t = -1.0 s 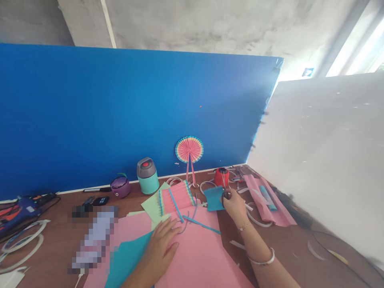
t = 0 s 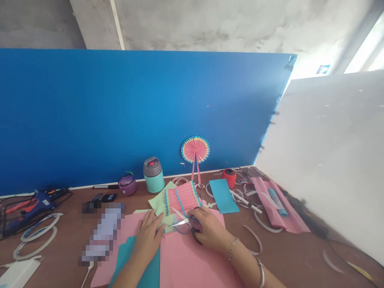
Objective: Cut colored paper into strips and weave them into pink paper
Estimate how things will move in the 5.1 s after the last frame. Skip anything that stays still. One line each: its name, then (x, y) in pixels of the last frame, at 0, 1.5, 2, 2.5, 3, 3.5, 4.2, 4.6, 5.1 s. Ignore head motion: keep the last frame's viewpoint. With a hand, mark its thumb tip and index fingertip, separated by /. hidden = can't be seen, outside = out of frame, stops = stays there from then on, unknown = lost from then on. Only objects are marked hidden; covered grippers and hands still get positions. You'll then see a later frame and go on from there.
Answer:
black-handled scissors: (188, 222) (196, 201) (202, 208) (195, 213) (197, 213) (207, 203) (208, 204) (201, 210) (201, 209)
light green paper sheet: (159, 202) (159, 202) (159, 202) (159, 202) (159, 202) (166, 189) (178, 211) (171, 209) (174, 208)
pink woven paper with blue edges: (182, 198) (184, 198) (192, 197) (187, 208) (187, 208) (194, 203) stops
left hand: (161, 225)/(164, 215) (187, 249)/(195, 229) (170, 225)/(175, 213) (165, 226)/(168, 215) (164, 228)/(168, 214) (148, 215)/(151, 203) (177, 223)/(181, 218) (162, 215)/(165, 215) (167, 216)/(168, 214)
right hand: (200, 232)/(188, 218) (205, 211)/(197, 201) (207, 216)/(199, 206) (205, 224)/(194, 215) (204, 221)/(195, 214) (199, 207)/(199, 200) (197, 209)/(203, 209) (193, 217)/(196, 214) (192, 218)/(196, 216)

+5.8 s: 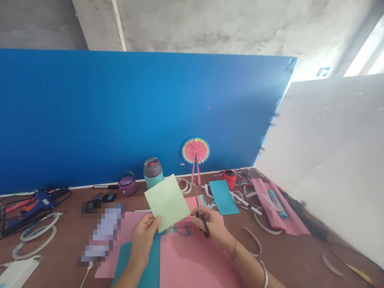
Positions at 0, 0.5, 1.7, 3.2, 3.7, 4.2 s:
black-handled scissors: (199, 212) (192, 225) stops
light green paper sheet: (167, 203) (160, 200) stops
right hand: (191, 219)/(193, 217) (185, 236)/(186, 239) (185, 237)/(188, 236) stops

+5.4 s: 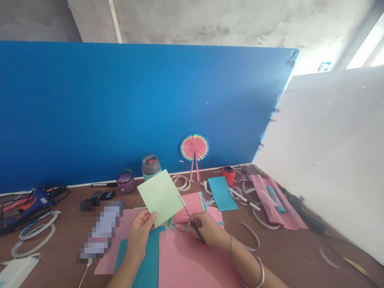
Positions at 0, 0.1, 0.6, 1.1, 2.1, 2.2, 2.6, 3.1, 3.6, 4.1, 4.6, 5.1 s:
light green paper sheet: (161, 198) (161, 198) (164, 199) (164, 199) (165, 201) (166, 201) (167, 202) (167, 202) (168, 203) (168, 207) (168, 207) (166, 210)
left hand: (158, 211)/(157, 208) (157, 211)/(158, 207) (159, 212)/(160, 207) (159, 213)/(160, 207) (163, 214)/(163, 209) (163, 214)/(163, 209) (163, 214)/(163, 210) (164, 215)/(165, 210) (165, 215)/(167, 208) (163, 214)/(167, 209) (164, 215)/(168, 209) (160, 213)/(164, 207)

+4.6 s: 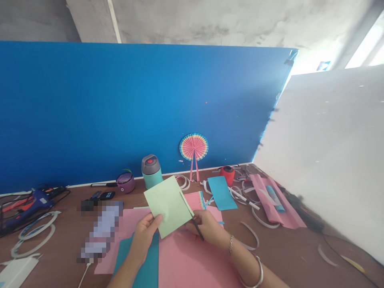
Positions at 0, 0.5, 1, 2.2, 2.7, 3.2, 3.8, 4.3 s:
light green paper sheet: (168, 206) (166, 210) (168, 211) (170, 213) (171, 214) (172, 216) stops
left hand: (163, 215)/(167, 209) (160, 212)/(164, 207) (163, 215)/(166, 210) (165, 216)/(169, 212) (167, 217)/(171, 213) (167, 218)/(172, 214) (168, 220)/(173, 214) (170, 220)/(174, 216)

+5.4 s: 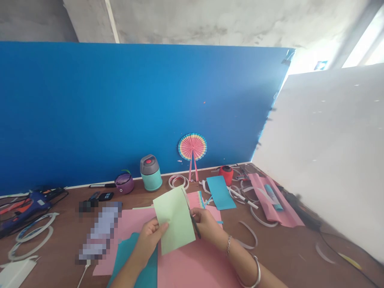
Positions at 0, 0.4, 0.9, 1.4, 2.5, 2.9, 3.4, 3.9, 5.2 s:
black-handled scissors: (191, 214) (191, 213) (192, 213) (196, 209) (187, 220) stops
light green paper sheet: (175, 220) (176, 221) (177, 221) (166, 211) (156, 206) stops
left hand: (170, 222)/(175, 218) (171, 223)/(176, 220) (172, 223)/(176, 221) (163, 214)/(165, 210) (156, 210)/(158, 207) stops
right hand: (191, 227)/(188, 223) (189, 225)/(186, 222) (190, 223)/(186, 221) (188, 214)/(188, 219) (183, 236)/(188, 239) stops

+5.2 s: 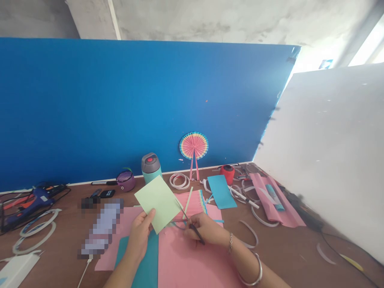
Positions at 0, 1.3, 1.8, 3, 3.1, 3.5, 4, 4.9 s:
light green paper sheet: (158, 204) (159, 205) (160, 205) (163, 207) (163, 207) (163, 207) (165, 208) (166, 209)
left hand: (158, 208)/(160, 205) (158, 209)/(161, 206) (159, 209)/(162, 207) (162, 210)/(165, 209) (162, 211)/(165, 209) (162, 210)/(165, 209) (164, 212)/(167, 210) (164, 213)/(168, 210)

